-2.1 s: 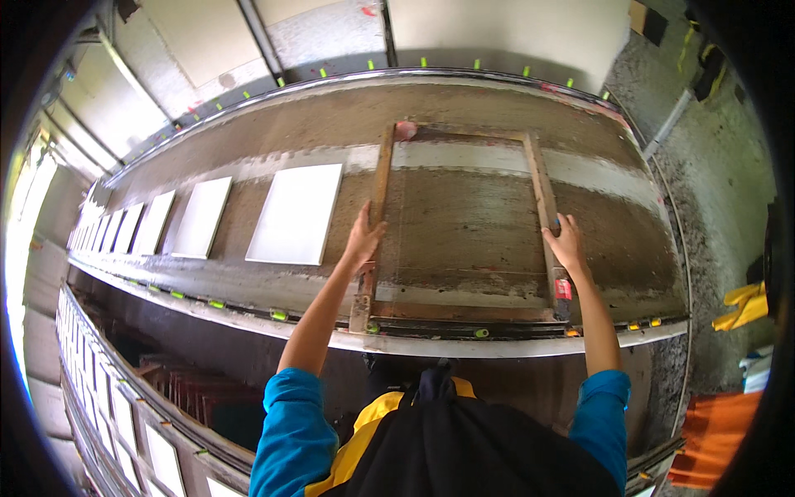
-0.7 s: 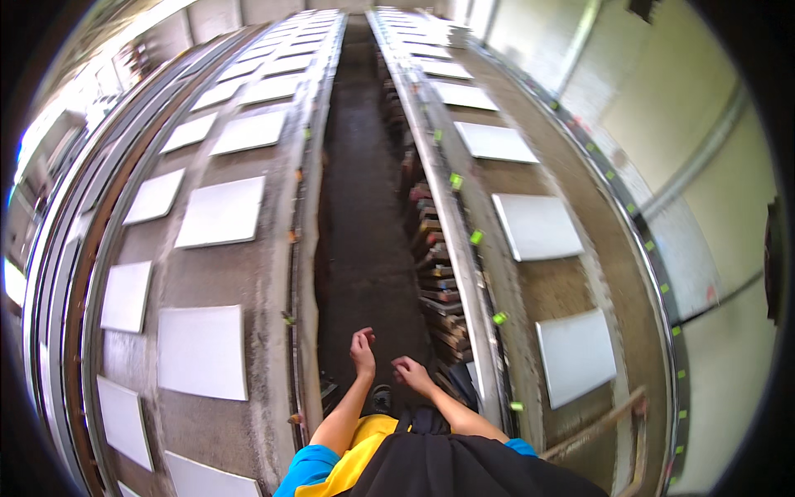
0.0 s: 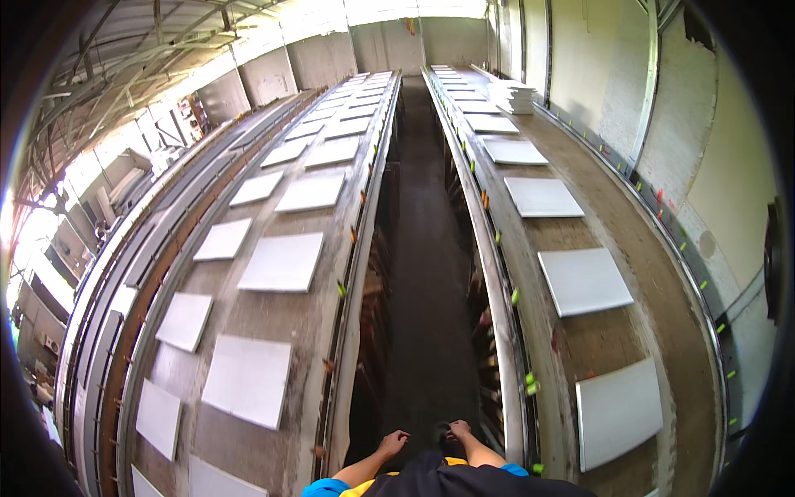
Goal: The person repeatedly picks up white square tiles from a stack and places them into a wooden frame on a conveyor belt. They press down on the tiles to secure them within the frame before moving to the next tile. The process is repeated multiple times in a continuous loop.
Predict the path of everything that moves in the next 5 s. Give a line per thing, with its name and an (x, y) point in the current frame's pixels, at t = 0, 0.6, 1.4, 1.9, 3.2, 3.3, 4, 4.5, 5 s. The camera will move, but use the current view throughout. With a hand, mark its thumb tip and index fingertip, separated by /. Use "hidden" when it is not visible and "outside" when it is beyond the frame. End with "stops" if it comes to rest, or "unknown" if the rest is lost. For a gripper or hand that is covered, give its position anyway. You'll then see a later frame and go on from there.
white square tile: (513, 84) (513, 84) (513, 84) (513, 84) (513, 84) (513, 84) (514, 81) (507, 77) (469, 92)
left hand: (405, 434)/(407, 432) (411, 325)/(412, 328) (412, 236)/(411, 240) (411, 193)/(411, 196) (487, 83)/(490, 83) (490, 83)/(492, 83) (503, 80)/(506, 82) (493, 79)/(504, 78) (489, 96)/(502, 105)
right hand: (449, 424)/(448, 426) (448, 322)/(452, 323) (443, 239)/(444, 242) (444, 196)/(446, 199) (519, 97)/(519, 97) (520, 96)/(521, 96) (524, 86)/(531, 89) (508, 88)/(512, 91) (447, 97)/(452, 100)

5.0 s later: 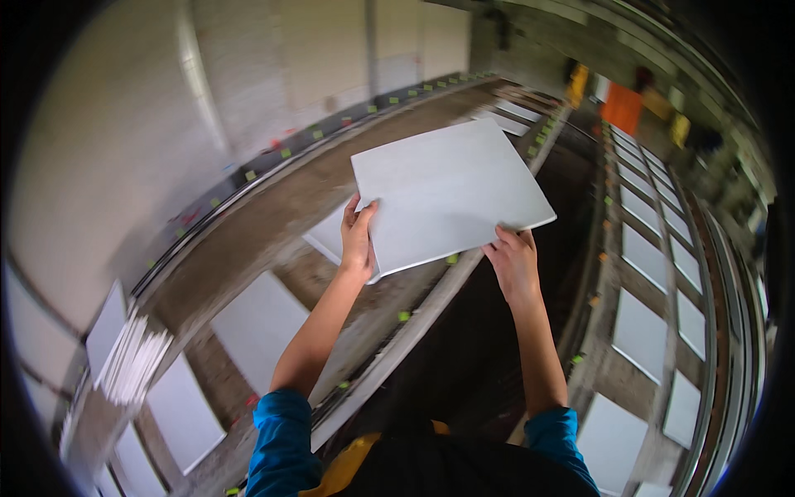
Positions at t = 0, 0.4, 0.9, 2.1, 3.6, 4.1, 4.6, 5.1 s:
white square tile: (447, 196) (580, 211) (574, 167) (574, 117) (553, 91) (529, 93) (531, 103) (530, 104)
left hand: (374, 203)/(365, 198) (526, 195)/(530, 197) (541, 165)/(542, 159) (552, 112)/(546, 115) (542, 89)/(538, 93) (525, 96)/(520, 97) (525, 107)/(520, 105) (526, 107)/(522, 107)
right hand: (501, 226)/(504, 209) (610, 244)/(613, 238) (598, 189)/(602, 188) (588, 128)/(590, 129) (562, 95)/(561, 94) (533, 89)/(529, 88) (532, 100)/(527, 100) (531, 101)/(526, 100)

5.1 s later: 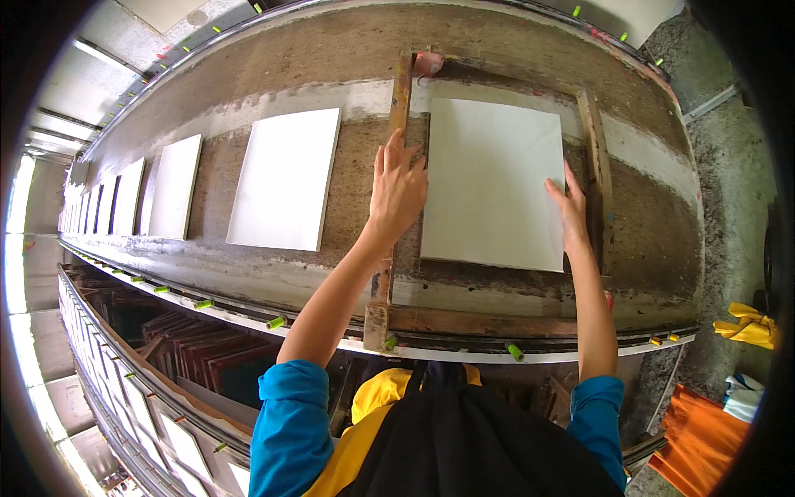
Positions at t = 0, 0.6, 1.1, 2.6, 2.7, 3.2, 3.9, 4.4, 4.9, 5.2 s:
left hand: (425, 171)/(421, 159) (423, 178)/(422, 161) (425, 178)/(425, 165) (490, 202)/(474, 162) (483, 197)/(468, 157) (480, 138)/(470, 107) (470, 154)/(437, 119) (470, 223)/(449, 182) (482, 204)/(464, 163) (468, 147)/(432, 112)
right hand: (548, 181)/(561, 163) (544, 181)/(561, 164) (543, 182)/(562, 165) (509, 191)/(525, 161) (492, 202)/(499, 170) (489, 138)/(486, 116) (531, 137)/(549, 120) (527, 212)/(546, 185) (498, 208)/(512, 176) (526, 146)/(538, 124)

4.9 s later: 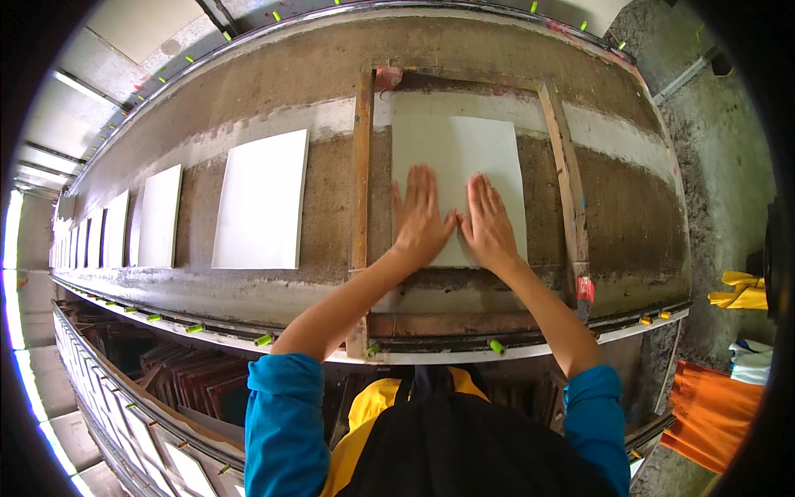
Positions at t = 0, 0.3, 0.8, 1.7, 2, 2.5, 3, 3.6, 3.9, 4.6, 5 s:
wooden frame: (467, 195) (467, 195) (467, 195) (467, 195) (467, 195) (467, 195) (464, 194) (602, 169) (609, 196) (602, 204) (618, 210)
left hand: (451, 209)/(429, 171) (433, 155)/(395, 124) (445, 161)/(441, 125) (442, 158)/(405, 117) (461, 243)/(448, 195) (432, 227)/(432, 196) (374, 197)/(346, 162) (505, 150)/(482, 98) (534, 182)/(518, 141) (523, 196)/(510, 157) (540, 198)/(530, 160)
right hand: (467, 210)/(477, 178) (490, 147)/(500, 123) (475, 143)/(477, 113) (488, 140)/(507, 112) (482, 221)/(494, 185) (528, 199)/(550, 176) (559, 207)/(589, 177) (658, 183)/(672, 165) (653, 210)/(664, 194) (642, 208)/(653, 195) (651, 215)/(661, 201)

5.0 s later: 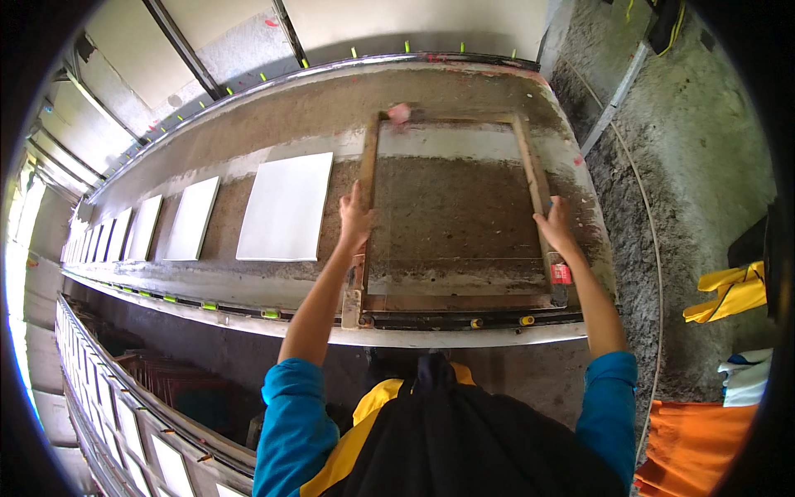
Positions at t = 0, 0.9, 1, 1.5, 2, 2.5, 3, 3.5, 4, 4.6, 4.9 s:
wooden frame: (456, 209) (456, 209) (456, 210) (332, 177) stops
left hand: (370, 211)/(353, 179) (376, 211)/(358, 183) (378, 211)/(359, 188) (171, 321)/(167, 310) (199, 395)/(194, 391) (251, 391)/(251, 390) (200, 370)/(202, 370) (163, 349)/(165, 349) (139, 343)/(141, 344) (119, 327)/(121, 328) (113, 322)/(115, 323)
right hand: (536, 214)/(551, 196) (540, 213)/(554, 197) (543, 213)/(557, 196) (281, 271)/(278, 266) (291, 359)/(293, 356) (252, 349)/(255, 347) (212, 330)/(217, 329) (175, 312)/(180, 310) (147, 306)/(150, 306) (127, 297)/(129, 297) (125, 301)/(128, 301)

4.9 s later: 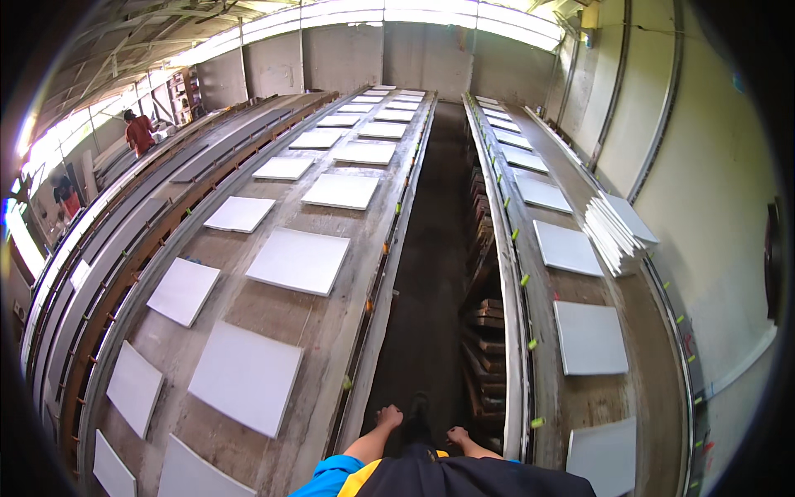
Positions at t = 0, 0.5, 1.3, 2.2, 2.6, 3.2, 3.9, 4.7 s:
white square tile: (630, 217) (630, 217) (630, 217) (630, 223) (633, 208) (630, 237) (502, 487) hidden
left hand: (401, 414)/(399, 409) (413, 291)/(414, 292) (556, 185)/(561, 186) (609, 208)/(606, 207) (613, 190)/(615, 195) (633, 218)/(646, 230) (576, 486)/(567, 495) unknown
right hand: (450, 430)/(449, 431) (449, 279)/(449, 278) (614, 230)/(613, 229) (645, 257)/(649, 264) (658, 249)/(658, 253) (627, 260)/(638, 277) (460, 465)/outside unknown

